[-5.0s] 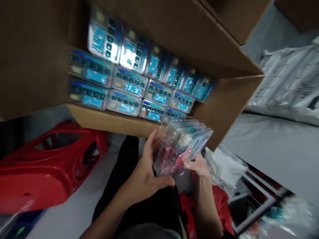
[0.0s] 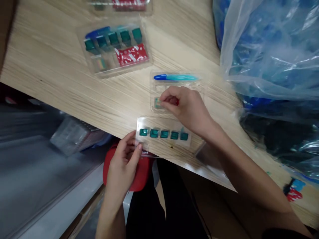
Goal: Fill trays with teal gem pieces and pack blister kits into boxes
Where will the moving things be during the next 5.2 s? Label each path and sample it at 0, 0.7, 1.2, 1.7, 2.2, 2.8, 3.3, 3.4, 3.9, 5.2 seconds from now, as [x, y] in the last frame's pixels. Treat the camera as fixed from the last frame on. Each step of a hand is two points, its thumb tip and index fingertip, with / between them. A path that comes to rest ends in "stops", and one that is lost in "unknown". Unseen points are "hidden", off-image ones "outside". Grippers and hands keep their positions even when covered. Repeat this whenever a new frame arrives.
clear tray with blue pen and red card: [175, 90] [182, 94] [181, 92] [184, 92] [188, 83] stops
small striped square piece: [161, 102] [166, 102] [166, 99] [167, 100] [219, 140] [250, 168] [185, 107] [171, 100] [165, 96] [171, 94]
small stack of striped squares: [158, 104] [158, 104] [161, 100] [163, 101] [196, 138] [220, 164] [183, 108] [170, 102] [166, 98] [171, 95]
left hand: [141, 145]/[136, 133] [163, 105]/[160, 95] [167, 101]/[163, 102] [167, 103]/[160, 106] [198, 140]/[221, 133] unknown
right hand: [162, 103]/[161, 105] [208, 107]/[205, 111] [206, 105]/[205, 105] [207, 104]/[205, 105] [225, 154]/[235, 133] unknown

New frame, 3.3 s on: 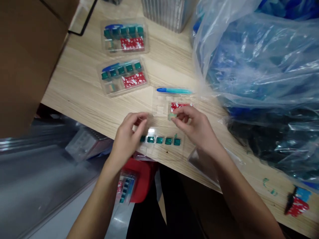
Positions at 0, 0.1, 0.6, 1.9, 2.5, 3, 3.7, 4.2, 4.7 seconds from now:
clear tray with blue pen and red card: [173, 102] [173, 102] [173, 102] [173, 102] [173, 102] [173, 102] [176, 96] [172, 107] [150, 145]
clear tray with five teal gems: [160, 143] [160, 143] [160, 143] [160, 143] [160, 143] [156, 142] [176, 94] [172, 105] [147, 138]
small striped square piece: [172, 116] [162, 111] [159, 108] [163, 106] [162, 106] [161, 105] [162, 106] [165, 131] [158, 177]
small stack of striped squares: [172, 118] [163, 113] [160, 109] [163, 107] [162, 106] [161, 106] [162, 106] [165, 132] [158, 178]
left hand: [149, 122]/[152, 118] [147, 116]/[150, 113] [155, 112]/[157, 108] [161, 107]/[162, 106] [128, 144]/[132, 140] [136, 154]/[136, 145] [157, 105]/[159, 100] [158, 147]/[127, 112] unknown
right hand: [170, 120]/[169, 118] [163, 114]/[162, 111] [161, 107]/[159, 111] [165, 104]/[162, 109] [160, 105]/[160, 111] [179, 143]/[177, 136] [192, 91]/[192, 96] [189, 102]/[187, 101] unknown

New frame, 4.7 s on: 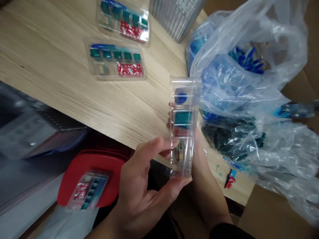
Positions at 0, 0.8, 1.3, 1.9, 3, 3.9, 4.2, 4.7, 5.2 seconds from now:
clear tray with blue pen and red card: [183, 126] [128, 70] [157, 57] [154, 115] [144, 113] [144, 113] [144, 113] hidden hidden
clear tray with five teal gems: [183, 121] [129, 69] [159, 55] [154, 114] [142, 125] hidden hidden hidden hidden
filled blister kit with red card: [116, 60] [116, 60] [127, 77] [136, 130] hidden hidden hidden hidden hidden
filled blister kit with red card: [124, 20] [124, 20] [124, 20] [124, 20] hidden [139, 140] [143, 137] [158, 137] [141, 125]
small striped square piece: [180, 151] [110, 83] [139, 56] [130, 123] [123, 134] hidden hidden hidden hidden
small stack of striped squares: [180, 152] [110, 84] [139, 57] [130, 124] [123, 135] hidden hidden hidden hidden
left hand: [184, 177]/[162, 137] [100, 63]/[103, 68] [110, 78]/[108, 72] [102, 84]/[103, 88] unknown

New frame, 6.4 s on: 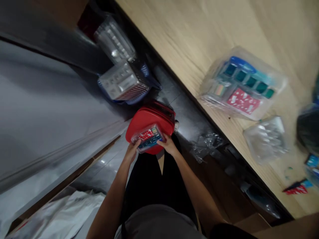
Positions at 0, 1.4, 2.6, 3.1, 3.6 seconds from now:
stack of blister kits with red cards: [148, 137] [274, 190] [245, 13] stops
filled blister kit with red card: [243, 85] [243, 85] [273, 113] hidden hidden

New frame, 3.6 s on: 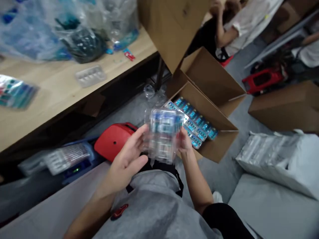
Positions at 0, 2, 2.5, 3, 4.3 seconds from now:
stack of blister kits with red cards: [16, 92] [16, 92] [16, 92] [17, 89] [188, 118]
filled blister kit with red card: [163, 135] [201, 125] stops
left hand: [144, 153]/[144, 124] [193, 128]/[193, 130] [64, 115]/[63, 116] outside/[7, 89] [183, 116]/[179, 114]
right hand: [177, 123]/[166, 128] [189, 135]/[182, 132] [124, 89]/[123, 94] [9, 73]/[18, 75] [201, 114]/[200, 109]

